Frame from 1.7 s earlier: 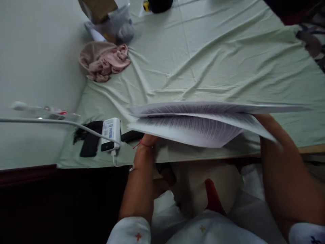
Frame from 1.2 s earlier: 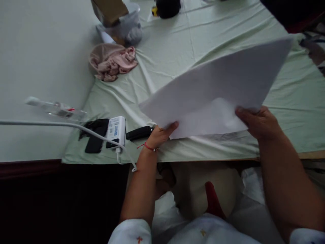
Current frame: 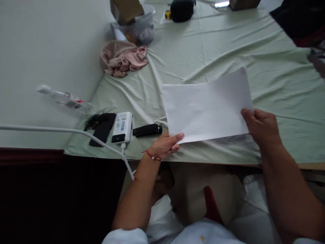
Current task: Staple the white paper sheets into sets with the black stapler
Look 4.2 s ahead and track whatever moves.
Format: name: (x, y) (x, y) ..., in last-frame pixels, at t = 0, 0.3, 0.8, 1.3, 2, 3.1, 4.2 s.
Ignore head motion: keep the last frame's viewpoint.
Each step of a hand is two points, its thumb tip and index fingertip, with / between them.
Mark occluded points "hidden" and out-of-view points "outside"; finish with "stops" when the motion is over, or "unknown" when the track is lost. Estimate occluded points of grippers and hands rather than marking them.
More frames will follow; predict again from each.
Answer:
stack of white paper sheets: (207, 108) (202, 111) (198, 113) (208, 100) (197, 108) (217, 97) (222, 110)
left hand: (189, 133)/(181, 140) (183, 134)/(174, 141) (177, 137)/(170, 141) (165, 127)/(163, 131) (150, 124)/(155, 121) (151, 122)/(158, 119) (189, 121)/(184, 128)

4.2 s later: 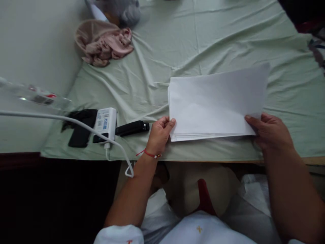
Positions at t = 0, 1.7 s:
stack of white paper sheets: (216, 105) (220, 99)
right hand: (242, 118)/(245, 115) (241, 117)/(250, 119)

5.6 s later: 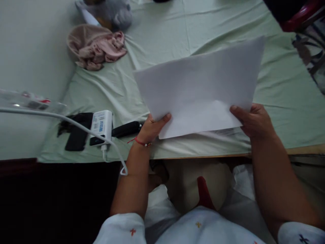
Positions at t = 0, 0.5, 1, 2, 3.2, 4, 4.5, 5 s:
stack of white paper sheets: (202, 91) (208, 90) (196, 104) (196, 94) (184, 96) (185, 95) (186, 94) (188, 93)
left hand: (171, 113)/(167, 108) (172, 117)/(166, 107) (173, 115)/(169, 115) (176, 125)/(172, 123) (161, 131)/(158, 132) (125, 126)/(129, 124) (133, 126)/(136, 119) (139, 124)/(140, 119)
right hand: (229, 108)/(232, 110) (226, 114)/(234, 105) unknown

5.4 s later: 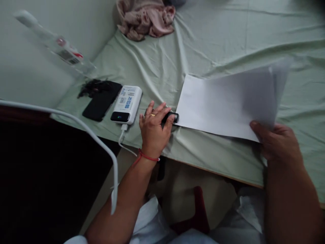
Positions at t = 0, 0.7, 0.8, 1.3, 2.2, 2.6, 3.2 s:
stack of white paper sheets: (229, 105) (232, 110) (225, 116) (230, 115) (231, 116) (233, 118) (239, 111)
black stapler: (165, 117) (151, 114) stops
left hand: (173, 115)/(172, 110) (189, 124)/(186, 124) (190, 126)/(185, 127) (188, 119)/(179, 130) (192, 121)/(180, 128) (189, 119)/(181, 129) (186, 116)/(186, 124)
right hand: (249, 124)/(254, 124) (256, 128)/(261, 128) (253, 130)/(255, 127) (259, 128)/(261, 122) (258, 131)/(261, 124) (261, 127)/(263, 124) (269, 125)/(272, 120)

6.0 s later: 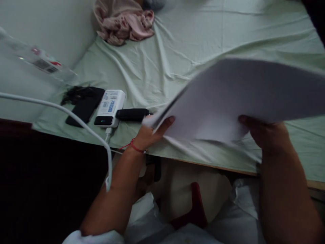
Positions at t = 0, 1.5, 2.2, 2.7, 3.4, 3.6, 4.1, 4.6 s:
stack of white paper sheets: (223, 100) (211, 94) (217, 90) (220, 83) (203, 96) (200, 98) (203, 103) (207, 98)
black stapler: (134, 115) (134, 115) (134, 115) (134, 115) (140, 116) stops
left hand: (176, 122)/(170, 118) (176, 121)/(167, 130) (169, 117)/(164, 124) (132, 107)/(135, 109) (146, 113)/(148, 106) stops
right hand: (237, 119)/(248, 116) (234, 117)/(236, 120) (232, 120)/(241, 120) (233, 116)/(246, 119) (221, 120)/(231, 118) (224, 120)/(232, 119) (225, 121)/(233, 123) (227, 118)/(236, 121)

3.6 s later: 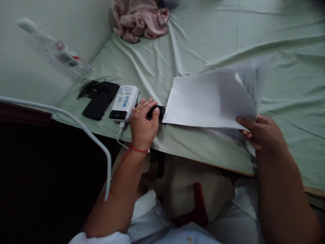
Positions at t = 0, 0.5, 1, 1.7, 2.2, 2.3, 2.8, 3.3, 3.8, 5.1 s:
stack of white paper sheets: (211, 98) (213, 104) (217, 99) (216, 96) (211, 99) (211, 99) (230, 92) (217, 111) (229, 98) (219, 111)
left hand: (158, 109)/(160, 103) (157, 110)/(160, 104) (157, 110)/(159, 104) (160, 110)/(159, 104) (166, 113)/(163, 107) (164, 112)/(160, 106) (155, 105)/(163, 103) (183, 116)/(175, 125) (183, 110)/(175, 122) (181, 110)/(179, 113)
right hand: (234, 122)/(242, 121) (235, 123)/(243, 125) (237, 121)/(245, 124) (232, 117)/(239, 122) (229, 117)/(234, 120) (231, 117)/(233, 119) (252, 119)/(259, 116) (248, 121)/(249, 115) (258, 117)/(262, 112) (250, 122)/(251, 117)

